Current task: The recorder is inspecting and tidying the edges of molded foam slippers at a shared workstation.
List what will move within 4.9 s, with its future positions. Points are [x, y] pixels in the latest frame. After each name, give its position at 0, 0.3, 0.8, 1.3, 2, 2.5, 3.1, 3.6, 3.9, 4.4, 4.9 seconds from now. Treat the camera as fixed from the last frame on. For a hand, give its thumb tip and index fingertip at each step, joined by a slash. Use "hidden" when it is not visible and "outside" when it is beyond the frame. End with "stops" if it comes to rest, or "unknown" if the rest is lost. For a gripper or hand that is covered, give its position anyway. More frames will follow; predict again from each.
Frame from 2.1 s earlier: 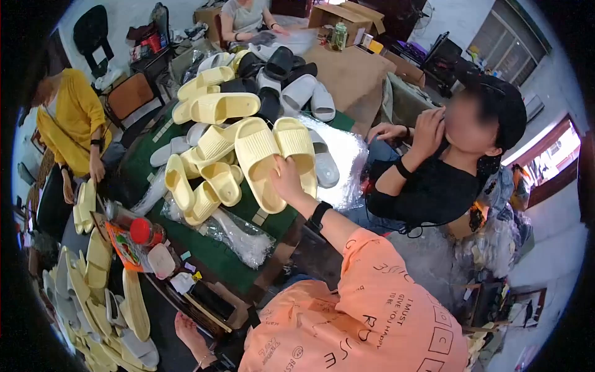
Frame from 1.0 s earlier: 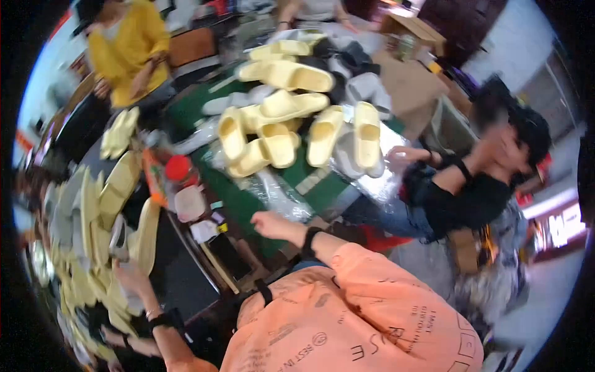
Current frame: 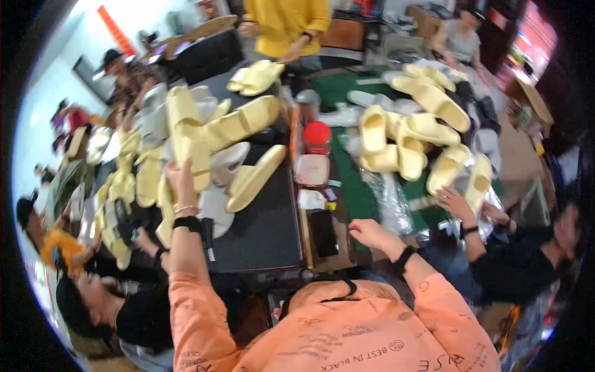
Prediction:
yellow foam slipper: [192, 153] [205, 180] [262, 205] [264, 266] [243, 262] [243, 251] [255, 239] [247, 242] [245, 243] [240, 244] [240, 245]
yellow foam slipper: [184, 112] [190, 117] [299, 136] [299, 212] [288, 224] [284, 227] [278, 227] [282, 225] [285, 224] [287, 224] [289, 222]
left hand: [189, 160]/[175, 160] [197, 198]/[198, 182] [267, 236]/[275, 224] [229, 233]/[235, 228] [244, 227]/[243, 231] [278, 237]/[269, 242] [260, 224]/[258, 233] [267, 227]/[263, 235] [271, 227]/[265, 234] [273, 226]/[270, 234] [278, 226]/[274, 235]
right hand: [350, 232]/[351, 227] [306, 202]/[304, 188] [298, 190]/[286, 179] [318, 212]/[312, 217] [299, 232]/[297, 231] [299, 239]/[301, 212] [405, 202]/[408, 201] [408, 229]/[407, 232] [408, 228]/[407, 233] [422, 255]/[421, 259] [418, 264]/[418, 267]

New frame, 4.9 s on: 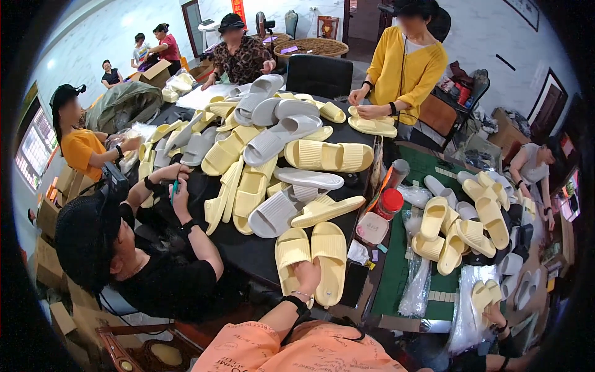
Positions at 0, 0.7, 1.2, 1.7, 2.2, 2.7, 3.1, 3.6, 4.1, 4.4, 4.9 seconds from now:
yellow foam slipper: [294, 262] [293, 274] [293, 274] [293, 274] [295, 274] [300, 274] [303, 274] [302, 274] [301, 274] [299, 273] [296, 273]
left hand: [318, 260]/[309, 265] [313, 274]/[311, 267] [316, 276]/[315, 273] [296, 241]/[295, 241] [301, 234]/[297, 238] [294, 236]/[298, 230] [297, 233]/[303, 223] [321, 228]/[320, 229] [319, 228]/[319, 230] stops
right hand: [410, 344]/[408, 347] [330, 281]/[332, 286] [322, 274]/[323, 280] [308, 285]/[305, 290] [293, 259]/[289, 259] [291, 260]/[286, 263] [357, 288]/[357, 288] [323, 287]/[324, 286] [326, 294]/[330, 298] [325, 280]/[326, 272] [322, 272]/[325, 265]

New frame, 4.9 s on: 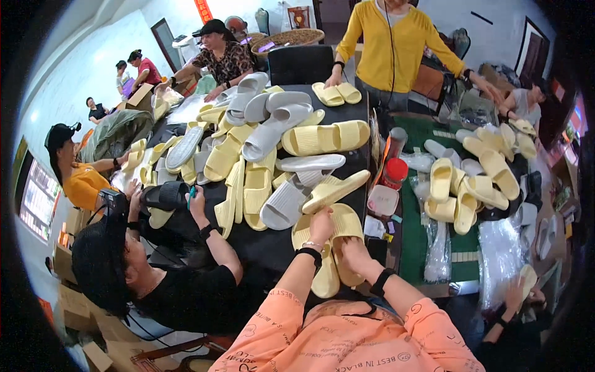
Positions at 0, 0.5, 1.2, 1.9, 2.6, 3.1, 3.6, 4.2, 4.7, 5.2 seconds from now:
left hand: [330, 215]/[332, 213] [327, 215]/[329, 211] [313, 202]/[326, 201] [326, 217]/[326, 213] [321, 213]/[323, 214] [320, 213]/[323, 213] [321, 214]/[324, 215] [323, 214]/[324, 215] [316, 217]/[318, 219] [312, 215]/[315, 217]
right hand: [342, 253]/[344, 245] [338, 220]/[339, 214] [335, 216]/[335, 213] [332, 212]/[334, 213] [330, 215]/[330, 216] [327, 216]/[327, 218] [327, 217]/[329, 217] [328, 218]/[328, 219] [324, 218]/[322, 218] [322, 217]/[322, 220]

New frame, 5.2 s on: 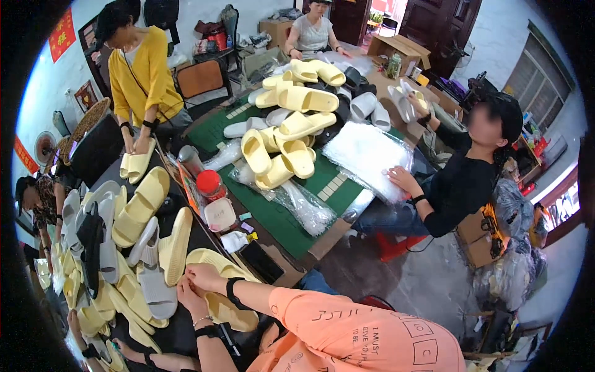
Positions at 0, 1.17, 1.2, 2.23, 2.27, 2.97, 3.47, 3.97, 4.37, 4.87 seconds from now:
yellow foam slipper: [223, 307] [320, 183] [331, 181] [277, 224] stops
yellow foam slipper: [223, 272] [353, 165] [363, 164] [295, 208] stops
yellow foam slipper: [175, 246] [175, 246] [175, 246] [175, 246] [176, 245] [190, 270] [192, 285] [196, 308] [203, 316] [198, 325]
left hand: [183, 278]/[186, 278] [213, 243]/[211, 239] [210, 244]/[208, 240] [160, 279]/[147, 274] [162, 278]/[147, 274] [196, 298]/[179, 291] [188, 302]/[183, 301] [199, 296]/[188, 300] [213, 311]/[198, 314] [217, 324]/[196, 323]
right hand: [189, 274]/[192, 276] [314, 201]/[313, 198] [324, 192]/[323, 190] [290, 205]/[288, 204] [286, 208]/[284, 208] [199, 239]/[204, 222] [222, 267]/[212, 261] [220, 291]/[209, 281] [191, 281]/[172, 263] [170, 277]/[156, 252]

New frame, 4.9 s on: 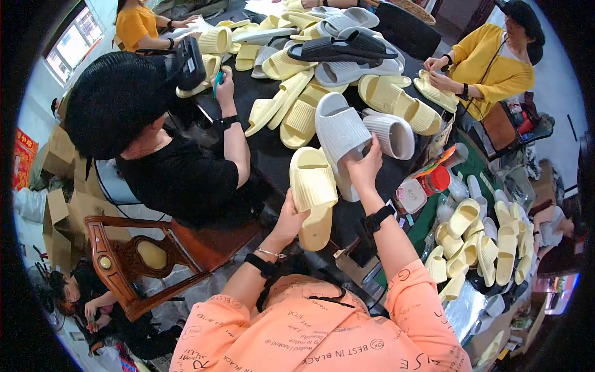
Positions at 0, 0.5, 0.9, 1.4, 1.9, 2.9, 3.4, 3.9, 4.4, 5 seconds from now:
yellow foam slipper: [313, 196] [291, 197] [291, 203] [309, 194] [328, 183] [306, 200] [301, 199] [310, 191] [316, 197] [316, 197]
yellow foam slipper: [349, 114] [349, 114] [332, 168] [334, 186] [295, 162] [345, 190] [350, 185] [350, 196] [350, 195] [343, 205]
gray foam slipper: [342, 139] [377, 129] [383, 155] stops
gray foam slipper: [389, 135] [419, 155] stops
left hand: [310, 210]/[305, 186] [289, 207]/[281, 187] [288, 207]/[282, 195] [299, 193]/[304, 186] [300, 179]/[307, 169] [299, 203]/[286, 176] [294, 202]/[282, 174] [299, 190]/[294, 166] [307, 201]/[301, 181] [331, 195]/[320, 194]
right hand: [351, 153]/[374, 135] [389, 144]/[394, 144] [353, 181]/[356, 171] [327, 195]/[320, 190] [342, 183]/[340, 179] [354, 208]/[359, 194] [347, 222]/[353, 192] [363, 207]/[350, 201] [355, 209]/[365, 204] [352, 223]/[358, 216]

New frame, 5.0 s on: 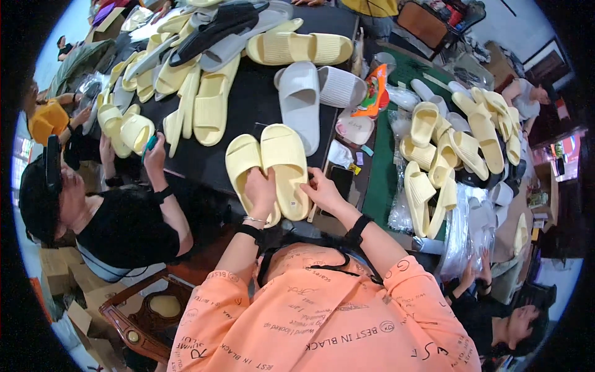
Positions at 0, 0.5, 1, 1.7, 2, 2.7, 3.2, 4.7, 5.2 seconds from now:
yellow foam slipper: [418, 197] [422, 190] [428, 195] [474, 185] [480, 183] [462, 203] stops
yellow foam slipper: [443, 206] [448, 200] [456, 192] [492, 193] [496, 195] [475, 216] stops
yellow foam slipper: [250, 179] [247, 168] [245, 169] [242, 165] [243, 166] stops
yellow foam slipper: [285, 170] [282, 160] [278, 160] [273, 159] [275, 159] [283, 159] [288, 158] [281, 154] [281, 154]
left hand: [271, 167]/[261, 172] [265, 154]/[255, 166] [262, 156]/[248, 163] [258, 155]/[242, 163] [259, 153]/[245, 163] [267, 156]/[259, 164] [275, 155]/[267, 164] [266, 174]/[269, 169] [251, 158]/[252, 150]
right hand: [305, 183]/[309, 173] [421, 198]/[425, 194] [429, 196]/[432, 189] [465, 192]/[472, 187] [451, 204]/[466, 195] [409, 230]/[408, 232] [461, 205]/[457, 196] [270, 163]/[275, 179] [275, 191]/[277, 199]

